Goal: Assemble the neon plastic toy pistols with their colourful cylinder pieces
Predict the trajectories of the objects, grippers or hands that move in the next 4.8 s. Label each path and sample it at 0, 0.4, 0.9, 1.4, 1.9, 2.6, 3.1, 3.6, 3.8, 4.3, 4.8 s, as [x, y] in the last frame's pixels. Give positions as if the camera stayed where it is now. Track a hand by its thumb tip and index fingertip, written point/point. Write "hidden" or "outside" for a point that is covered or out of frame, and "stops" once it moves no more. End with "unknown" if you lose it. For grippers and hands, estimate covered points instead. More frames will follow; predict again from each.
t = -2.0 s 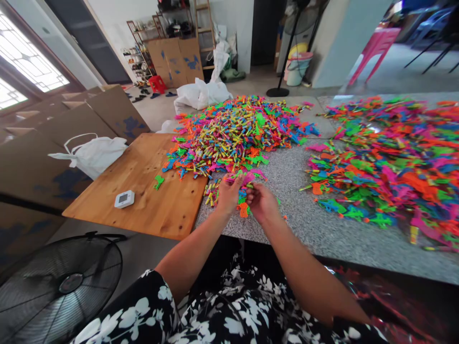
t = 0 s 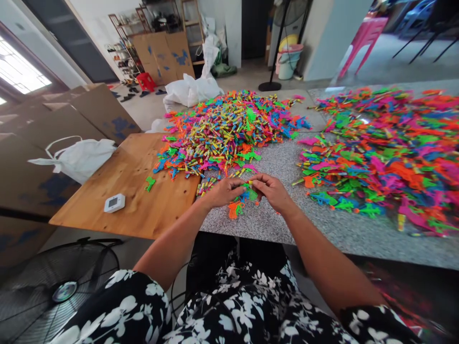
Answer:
blue and green toy pistol: [249, 193] [248, 196] [246, 198] [278, 171] [282, 154] stops
yellow cylinder piece: [250, 183] [251, 186] [251, 189] [288, 174] hidden hidden hidden hidden hidden hidden hidden
orange toy pistol: [233, 210] [233, 210] [233, 210] [233, 210] [228, 207] [221, 183] [222, 183] [229, 183] [236, 180] hidden hidden
blue cylinder piece: hidden hidden hidden hidden hidden [231, 192] [232, 192] [236, 189] [244, 187] hidden hidden
left hand: [247, 189]/[248, 194] [246, 192]/[247, 198] [246, 193]/[243, 199] [241, 196]/[234, 200] [233, 204]/[229, 201] [223, 175]/[223, 181] [224, 174]/[225, 182] [229, 177]/[229, 183] [233, 178]/[233, 183] [246, 187]/[240, 182] [221, 182]/[216, 179]
right hand: [253, 182]/[249, 182] [254, 183]/[252, 188] [250, 192]/[249, 189] [283, 177]/[282, 177] [242, 189]/[243, 189] [231, 196]/[231, 194] [232, 195]/[231, 192] [238, 190]/[238, 187] [252, 186]/[252, 185] [248, 193]/[245, 192] [242, 181]/[243, 178]

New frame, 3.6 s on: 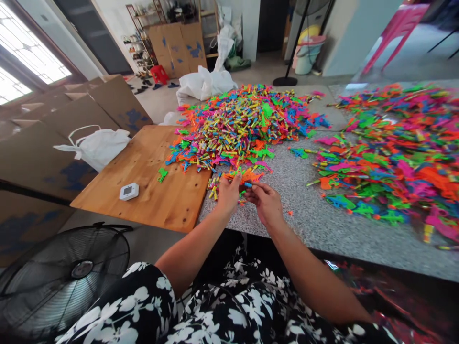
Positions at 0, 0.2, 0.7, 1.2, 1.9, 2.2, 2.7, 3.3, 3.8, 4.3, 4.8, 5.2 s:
orange and pink toy pistol: hidden hidden hidden [230, 170] [238, 170] [238, 170] [239, 172] hidden hidden hidden hidden hidden
left hand: [243, 172]/[241, 178] [246, 174]/[245, 179] [257, 184]/[251, 179] [233, 177]/[227, 174] [243, 179]/[240, 177] [244, 180]/[241, 178] [247, 181]/[245, 179] [258, 171]/[264, 163] [258, 178]/[259, 175] [239, 163]/[239, 168] [243, 168]/[242, 172] [246, 169]/[245, 174]
right hand: [251, 186]/[250, 183] [266, 183]/[265, 182] [258, 190]/[255, 189] [253, 178]/[254, 174] [250, 175]/[249, 174] [251, 176]/[250, 174] [251, 181]/[249, 177] [302, 163]/[300, 164] [263, 179]/[266, 176] [252, 176]/[257, 176] [251, 180]/[246, 173] [252, 185]/[249, 175]

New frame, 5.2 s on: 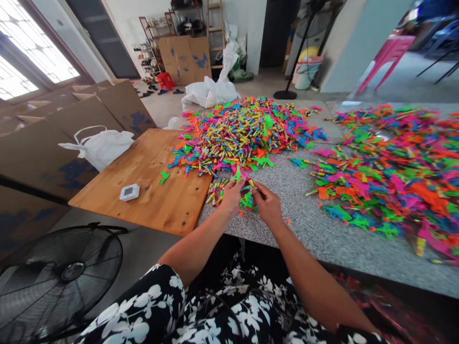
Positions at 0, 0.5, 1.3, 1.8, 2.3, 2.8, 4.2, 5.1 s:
pink cylinder piece: hidden hidden [262, 180] [260, 182] [258, 189] hidden hidden hidden
green toy pistol: hidden hidden hidden hidden hidden [250, 205] [257, 193] [251, 192]
left hand: [247, 176]/[246, 181] [236, 181]/[235, 179] [246, 195]/[246, 188] [250, 185]/[253, 185] [251, 189]/[253, 191] [222, 192]/[217, 184] [257, 183]/[256, 181] [258, 193]/[255, 193]
right hand: [252, 191]/[250, 182] [302, 180]/[299, 178] [258, 182]/[258, 182] [261, 184]/[259, 183] [257, 193]/[254, 190] [272, 180]/[270, 181] [266, 192]/[268, 193] [267, 192]/[263, 191]

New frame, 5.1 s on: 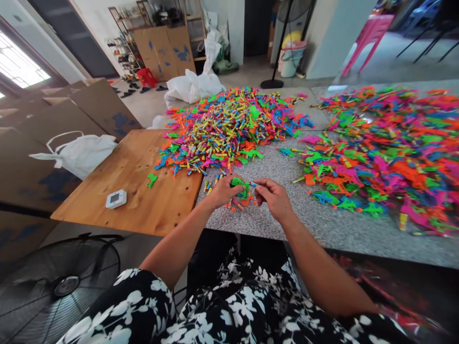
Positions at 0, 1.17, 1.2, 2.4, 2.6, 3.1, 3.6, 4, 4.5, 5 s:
green and orange toy pistol: hidden [245, 195] [245, 195] [229, 176] [233, 177] [238, 183] hidden hidden hidden hidden
striped cylinder piece: hidden hidden hidden [244, 182] [245, 185] [248, 192] hidden hidden hidden hidden
orange and green toy pistol: hidden hidden hidden hidden hidden hidden [232, 183] [233, 182] [233, 180] [235, 173]
pink cylinder piece: hidden hidden hidden [235, 216] [235, 216] [235, 216] [239, 209] [241, 204] [244, 190] [247, 172]
left hand: [247, 187]/[245, 187] [238, 187]/[237, 186] [242, 191]/[239, 188] [235, 180]/[232, 181] [239, 181]/[235, 181] [244, 186]/[240, 185] [269, 231]/[271, 222] [236, 178]/[236, 175] [233, 190]/[228, 180] [235, 179]/[231, 175]
right hand: [255, 186]/[252, 185] [296, 170]/[292, 175] [287, 172]/[284, 175] [243, 186]/[243, 184] [244, 187]/[244, 186] [248, 193]/[247, 195] [279, 201]/[278, 203] [250, 203]/[258, 204] [234, 198]/[243, 197] [246, 178]/[247, 178]

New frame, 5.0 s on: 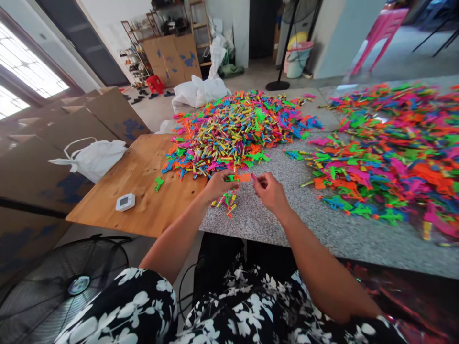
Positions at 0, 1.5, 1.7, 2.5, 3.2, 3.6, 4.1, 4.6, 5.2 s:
orange and green toy pistol: [242, 178] [245, 196] [248, 201] hidden hidden hidden hidden hidden hidden
pink cylinder piece: [254, 178] [251, 191] [253, 197] hidden hidden hidden hidden hidden hidden
pink and green toy pistol: hidden hidden hidden [229, 197] [241, 184] [246, 199] [245, 199] [247, 202] [306, 166]
yellow cylinder piece: hidden hidden hidden hidden [252, 185] [248, 188] [247, 192] [251, 192] [319, 173]
left hand: [241, 184]/[237, 180] [249, 193]/[239, 196] [255, 195]/[244, 200] [231, 202]/[224, 195] [237, 188]/[239, 180] [245, 196]/[248, 187] [245, 196]/[247, 188] [247, 199]/[252, 186] [229, 168]/[226, 160]
right hand: [253, 183]/[254, 183] [254, 195]/[250, 191] [257, 200]/[252, 198] [236, 204]/[230, 203] [252, 187]/[256, 185] [250, 190]/[252, 188] [251, 194]/[247, 192] [255, 193]/[251, 190] [314, 178]/[312, 177]

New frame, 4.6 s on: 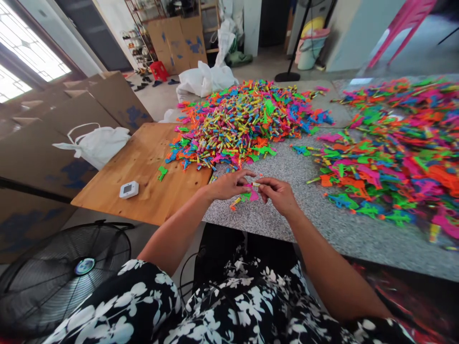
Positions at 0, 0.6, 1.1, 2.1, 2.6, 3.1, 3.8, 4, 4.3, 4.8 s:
pink and green toy pistol: [251, 195] [314, 161] hidden hidden hidden hidden hidden hidden hidden hidden
yellow cylinder piece: [256, 184] [327, 169] hidden hidden hidden hidden hidden hidden hidden hidden
pink and orange toy pistol: hidden hidden hidden hidden hidden [242, 156] [259, 178] [267, 174] [264, 183] [251, 180]
striped cylinder piece: hidden hidden hidden [281, 194] [274, 184] [275, 185] [267, 179] [273, 174] [272, 178] [268, 185]
left hand: [251, 191]/[257, 179] [234, 160]/[231, 151] [244, 169]/[239, 156] [259, 178]/[259, 173] [254, 171]/[257, 169] [245, 147]/[244, 149] [264, 173]/[257, 176] [266, 177]/[263, 175] [269, 187]/[267, 182] [265, 176]/[256, 176]
right hand: [260, 186]/[256, 183] [322, 173]/[319, 173] [236, 214]/[233, 205] [283, 196]/[284, 193] [280, 185]/[279, 184] [275, 188]/[273, 188] [268, 179]/[268, 178] [272, 176]/[270, 177] [274, 180]/[270, 180] [269, 185]/[267, 185]

